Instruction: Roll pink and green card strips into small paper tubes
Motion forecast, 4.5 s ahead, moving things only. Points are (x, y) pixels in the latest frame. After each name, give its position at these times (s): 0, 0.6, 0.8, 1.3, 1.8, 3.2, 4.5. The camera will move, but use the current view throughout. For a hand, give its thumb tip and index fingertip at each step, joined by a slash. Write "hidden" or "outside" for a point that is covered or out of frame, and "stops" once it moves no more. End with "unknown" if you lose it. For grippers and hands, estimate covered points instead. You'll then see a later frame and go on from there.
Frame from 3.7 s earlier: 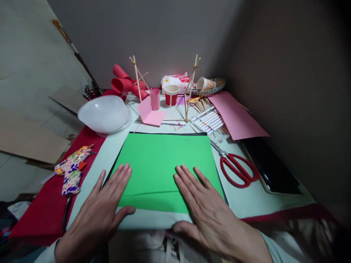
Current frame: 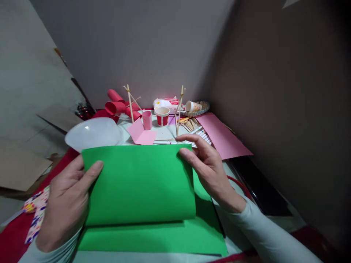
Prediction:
small green card sheet: (140, 184) (146, 187) (145, 187) (155, 201) (155, 195) (151, 203) (161, 201)
left hand: (110, 161)/(107, 151) (100, 158)/(104, 151) (101, 157)/(104, 150) (126, 193)/(124, 170) (168, 215)/(173, 191) (114, 218)/(124, 188) (151, 200)/(161, 180)
right hand: (180, 149)/(176, 141) (175, 154)/(173, 150) (175, 152)/(173, 148) (177, 170)/(172, 167) (177, 178)/(169, 165) (171, 201)/(173, 176) (162, 215)/(165, 176)

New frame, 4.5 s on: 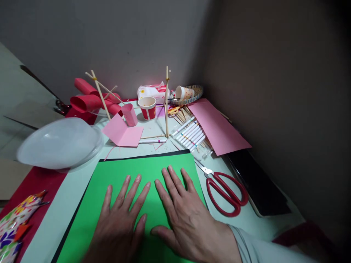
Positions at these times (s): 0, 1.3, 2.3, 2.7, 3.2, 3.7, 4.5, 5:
small green card sheet: (149, 212) (142, 211) (135, 215) (131, 202) (138, 196) (136, 206) (129, 213) (152, 227)
left hand: (140, 209)/(149, 187) (128, 218)/(130, 186) outside/(117, 234) (103, 211)/(99, 203) (113, 198)/(110, 183) (113, 201)/(106, 195) (87, 218)/(93, 206) (162, 202)/(165, 160)
right hand: (151, 228)/(153, 182) (157, 228)/(154, 182) (168, 246)/(157, 236) (163, 197)/(170, 189) (164, 191)/(169, 179) (161, 221)/(170, 188) (168, 178)/(169, 151) (179, 161)/(180, 102)

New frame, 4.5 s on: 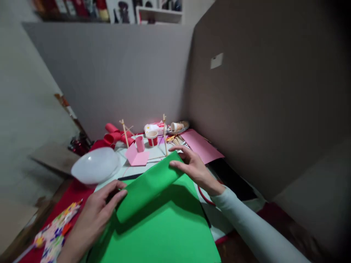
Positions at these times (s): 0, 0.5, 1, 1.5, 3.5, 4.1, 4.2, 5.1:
small green card sheet: (149, 187) (162, 182) (171, 180) (172, 176) (153, 191) (152, 222) stops
left hand: (129, 189)/(126, 192) (166, 169)/(166, 159) (169, 171)/(164, 164) (178, 177)/(173, 183) (140, 198)/(149, 196) (152, 249)/(152, 225) (159, 253)/(156, 226) (151, 234)/(159, 217)
right hand: (168, 163)/(168, 153) (169, 147)/(169, 130) (178, 142)/(168, 144) (179, 140)/(166, 146) (174, 199)/(168, 201) (175, 241)/(170, 238) (175, 240)/(170, 238) (164, 239)/(157, 212)

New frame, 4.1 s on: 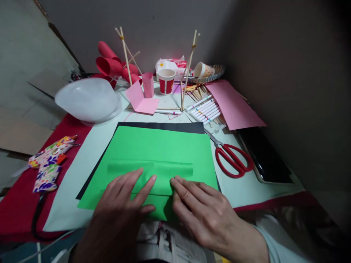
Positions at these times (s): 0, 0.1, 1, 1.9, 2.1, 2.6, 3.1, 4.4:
small green card sheet: (154, 178) (154, 178) (152, 176) (151, 178) (150, 178) (147, 179) (149, 178) (138, 175)
left hand: (151, 199)/(152, 178) (157, 205)/(157, 181) (151, 183)/(161, 171) (147, 188)/(153, 166) (143, 189)/(144, 163) (128, 188)/(127, 160) (126, 187)/(125, 160) (125, 149)/(126, 150)
right hand: (180, 206)/(172, 197) (180, 205)/(172, 198) (165, 196)/(161, 170) (166, 197)/(162, 173) (167, 197)/(162, 173) (166, 202)/(168, 170) (172, 181)/(171, 167) (171, 156)/(165, 134)

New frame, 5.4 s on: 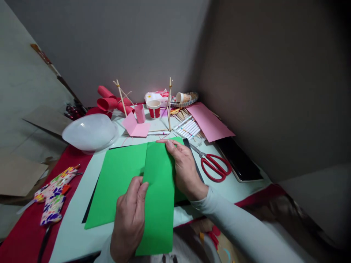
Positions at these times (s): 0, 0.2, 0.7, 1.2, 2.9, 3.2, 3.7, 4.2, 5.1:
small green card sheet: (158, 196) (162, 188) (154, 197) (150, 208) (121, 172) (116, 174) (154, 201) (141, 191) (113, 159)
red-handled scissors: (211, 163) (211, 163) (211, 163) (211, 163) (211, 163) (211, 163) (211, 163) (212, 167) (217, 183)
left hand: (147, 183)/(149, 187) (150, 187)/(152, 198) (138, 197)/(140, 201) (141, 203)/(142, 204) unknown
right hand: (166, 140)/(158, 145) (172, 135)/(164, 138) (161, 140)/(157, 143) (146, 147)/(151, 156) (152, 192)/(155, 203) (148, 198)/(150, 209) (146, 162)/(148, 163) (187, 148)/(183, 139) (204, 174)/(194, 161)

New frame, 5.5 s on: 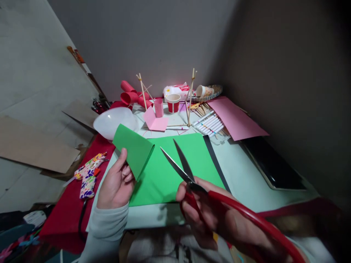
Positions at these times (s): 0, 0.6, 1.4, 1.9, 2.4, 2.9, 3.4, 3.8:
small green card sheet: (134, 149) (143, 151) (148, 153) (146, 152) (146, 153) (145, 154) (149, 156) (154, 160)
red-handled scissors: (211, 201) (210, 200) (216, 212) (219, 210) (215, 220) (210, 219) (208, 217) (205, 215)
left hand: (126, 152)/(124, 162) (134, 151)/(133, 162) (137, 153)/(137, 161) (142, 151)/(141, 157) (146, 151)/(146, 150) (146, 154)/(144, 151) (152, 156)/(149, 153) (158, 160)/(153, 156)
right hand: (197, 200)/(175, 203) (210, 192)/(180, 202) (206, 212)/(182, 215) (219, 198)/(194, 216) (208, 205)/(193, 226) (203, 206)/(189, 229) (200, 201)/(185, 222) (199, 200)/(183, 193)

